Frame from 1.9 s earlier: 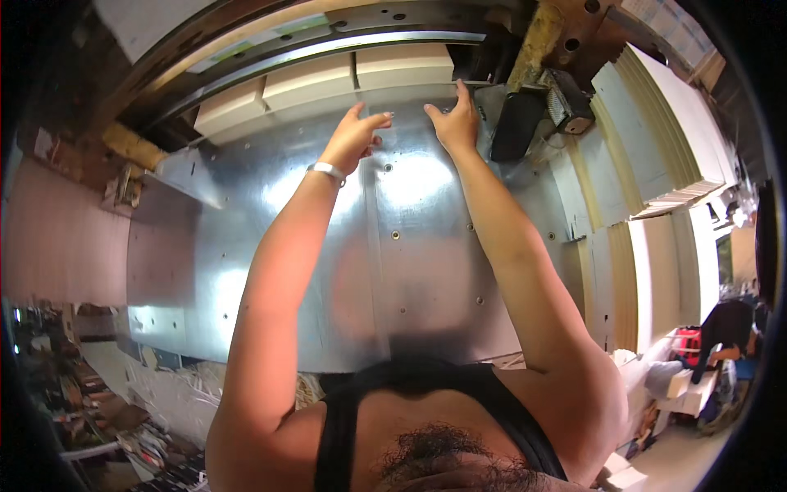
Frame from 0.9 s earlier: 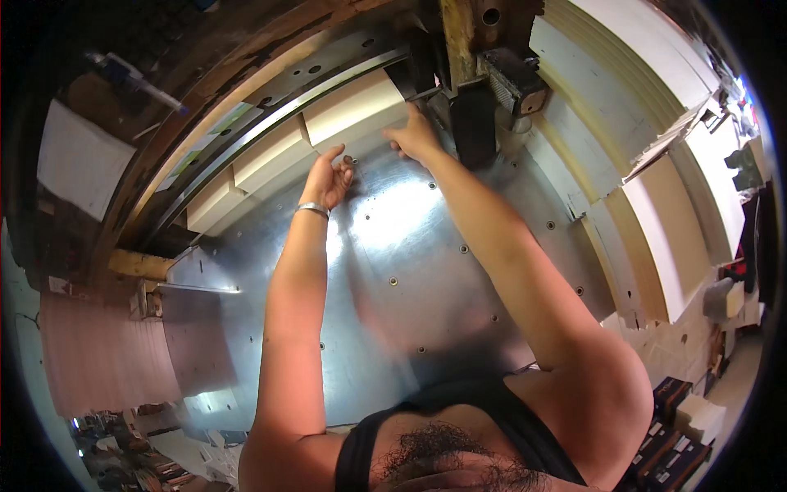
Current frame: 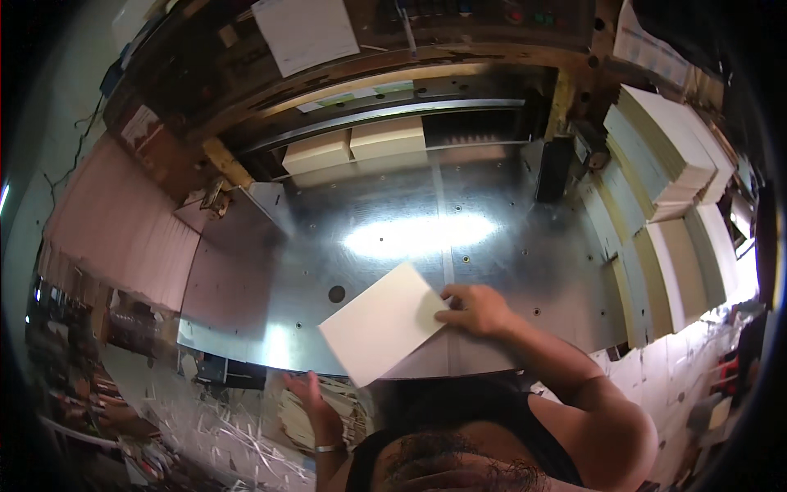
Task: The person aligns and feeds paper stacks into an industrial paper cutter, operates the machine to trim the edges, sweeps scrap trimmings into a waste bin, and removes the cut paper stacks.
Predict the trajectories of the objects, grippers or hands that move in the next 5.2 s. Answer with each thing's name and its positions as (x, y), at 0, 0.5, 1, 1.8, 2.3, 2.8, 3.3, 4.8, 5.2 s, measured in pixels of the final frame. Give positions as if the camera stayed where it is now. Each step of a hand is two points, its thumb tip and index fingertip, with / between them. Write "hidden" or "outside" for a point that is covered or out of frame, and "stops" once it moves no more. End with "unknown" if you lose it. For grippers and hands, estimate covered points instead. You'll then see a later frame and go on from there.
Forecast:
stack of cream paper booklets: (384, 322) (332, 365) (368, 353) (423, 326) (445, 327) (451, 334) (452, 336) (451, 338) (460, 344)
cream paper booklet: hidden hidden hidden hidden hidden hidden (438, 303) (432, 280) (432, 280)
cream paper booklet: hidden hidden hidden hidden hidden hidden hidden (465, 234) (524, 255)
left hand: (300, 374)/(289, 362) (318, 395)/(321, 383) (328, 376)/(320, 357) (378, 330)/(358, 293) (405, 346)/(403, 294) (416, 348)/(409, 300) (426, 348)/(420, 306) (423, 349)/(418, 337) (430, 348)/(419, 335)
right hand: (439, 319)/(444, 301) (380, 360)/(374, 321) (425, 368)/(415, 317) (473, 349)/(480, 317) (471, 356)/(479, 319) (471, 316)/(471, 315) (473, 300)/(472, 298) (465, 284)/(451, 262) (466, 331)/(445, 289)

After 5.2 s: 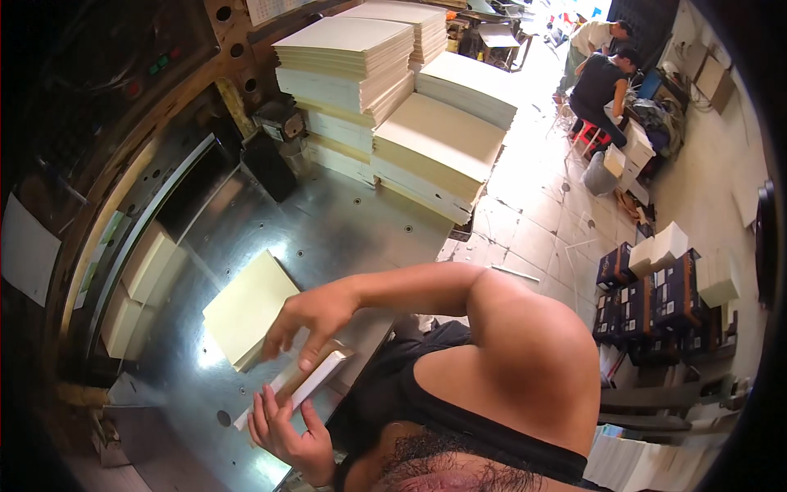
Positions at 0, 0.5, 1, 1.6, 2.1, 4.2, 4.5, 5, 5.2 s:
stack of cream paper booklets: (307, 384) (315, 391) (304, 398) (287, 400) (246, 368) (245, 342) (270, 419) (283, 433) (278, 414)
cream paper booklet: (289, 379) (260, 356) (245, 291) (245, 291) (245, 291) hidden hidden hidden hidden
left hand: (303, 400)/(286, 399) (304, 411)/(294, 415) (278, 441)/(253, 430) (261, 424)/(239, 429) (251, 441)/(216, 454) (259, 464)/(238, 484) (258, 458)/(231, 473) (258, 454)/(230, 464) (264, 453)/(240, 457)
right hand: (302, 370)/(263, 352) (264, 322)/(237, 318) (278, 335)/(251, 310) (326, 394)/(284, 374) (275, 341)/(252, 327) (255, 315)/(231, 279) (271, 397)/(228, 375) (277, 413)/(240, 378) (283, 390)/(252, 373)

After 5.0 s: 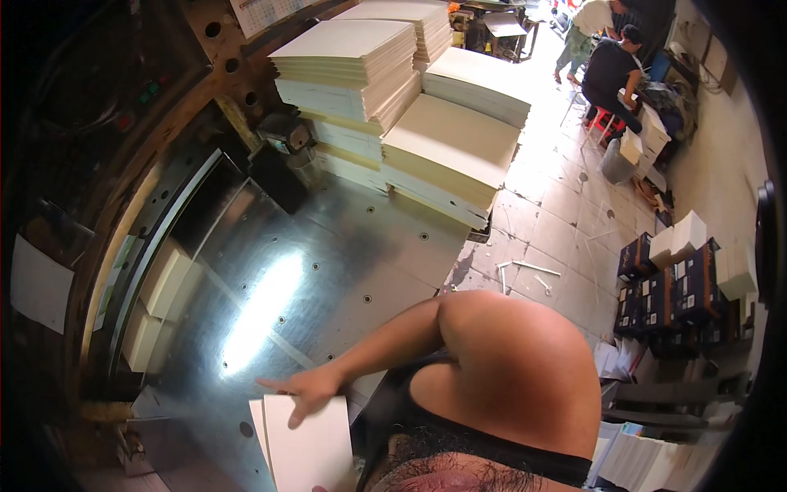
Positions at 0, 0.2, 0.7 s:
stack of cream paper booklets: (305, 443) (299, 426) (290, 369)
left hand: (281, 464)/(254, 473) (286, 463)/(263, 466) (281, 425)/(243, 401)
right hand: (299, 425)/(262, 391) (304, 405)/(273, 388) (319, 366)/(290, 329)

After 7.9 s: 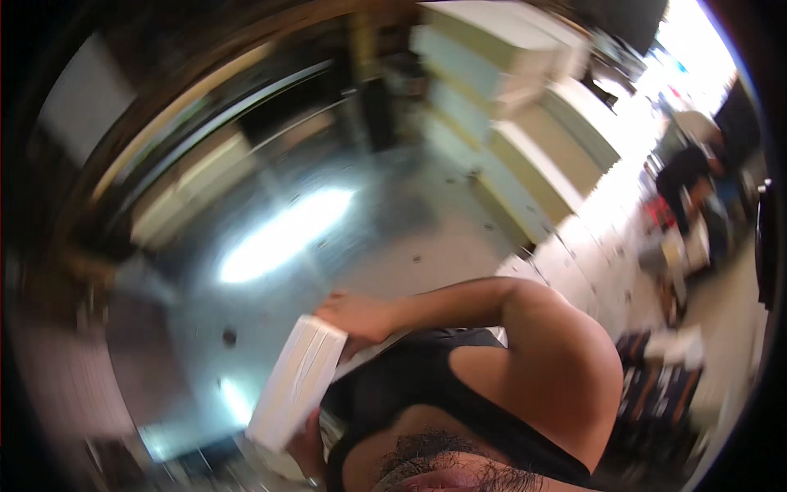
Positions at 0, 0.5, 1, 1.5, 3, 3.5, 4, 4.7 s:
stack of cream paper booklets: (298, 381) (315, 366) (299, 343) (303, 312) (139, 363) (119, 342) (117, 345) (123, 339)
left hand: (316, 410)/(289, 399) (318, 414)/(286, 402) (298, 396)/(257, 384) (277, 346)/(230, 337) (170, 368)/(145, 370) (142, 347)/(122, 350) (140, 345)/(116, 350) (298, 486)/(278, 374)
right hand: (346, 361)/(316, 329) (362, 348)/(333, 327) (356, 332)/(332, 299) (361, 303)/(361, 286) (240, 312)/(217, 259) (241, 324)/(216, 272) (238, 323)/(216, 272) (230, 318)/(220, 284)

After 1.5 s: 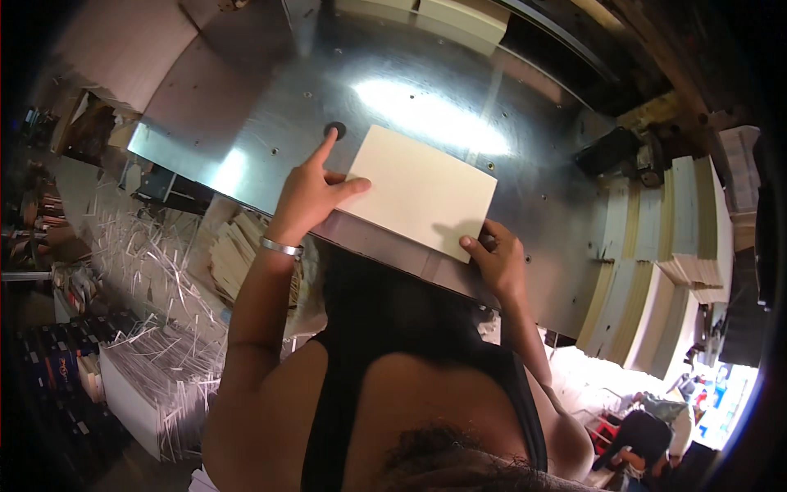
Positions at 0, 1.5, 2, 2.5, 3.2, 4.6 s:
stack of cream paper booklets: (418, 191) (216, 71) (214, 42) (209, 43) (219, 43) (219, 43)
left hand: (368, 188)/(331, 135) (234, 100)/(210, 82) (227, 63)/(206, 49) (228, 60)/(202, 45) (390, 394)/(567, 284) (423, 23)/(416, 25)
right hand: (463, 239)/(472, 228) (363, 129)/(396, 74) (358, 138)/(385, 81) (355, 134)/(382, 82) (349, 123)/(369, 92) (465, 67)/(505, 49)

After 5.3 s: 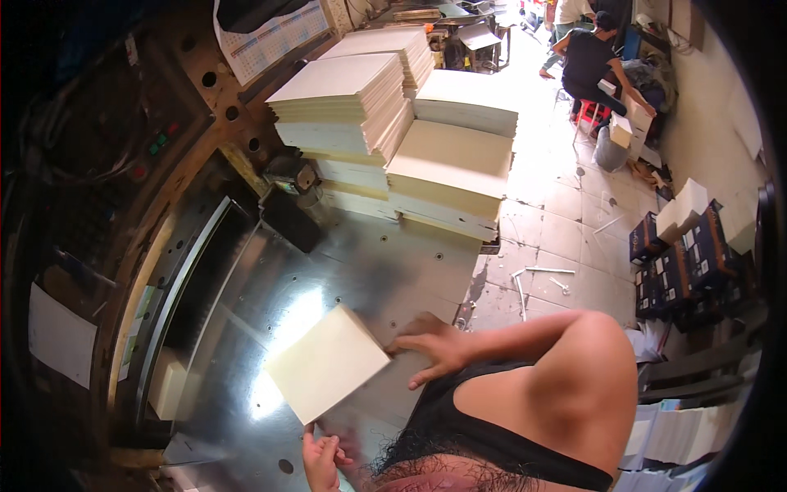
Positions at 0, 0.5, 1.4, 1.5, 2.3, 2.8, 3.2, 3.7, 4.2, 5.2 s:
stack of cream paper booklets: (327, 364) (424, 327) (354, 408) (351, 416) (351, 425) (356, 419) (359, 418) (365, 417) (364, 414) (371, 415)
cream paper booklet: hidden hidden hidden hidden hidden hidden hidden (341, 410) (336, 381) (336, 381)
left hand: (330, 436)/(329, 433) (376, 407)/(362, 385) (341, 447)/(298, 432) (342, 450)/(297, 437) (339, 451)/(288, 443) (340, 460)/(290, 435) (369, 436)/(328, 413) (372, 433)/(328, 411) (371, 432)/(342, 419) (371, 432)/(351, 428)
right hand: (414, 391)/(389, 350) (468, 306)/(458, 311) (415, 394)/(393, 363) (408, 399)/(386, 370) (403, 404)/(385, 377) (408, 404)/(386, 376) (399, 381)/(372, 379) (350, 377)/(341, 373) (342, 358)/(320, 334) (353, 384)/(329, 379)

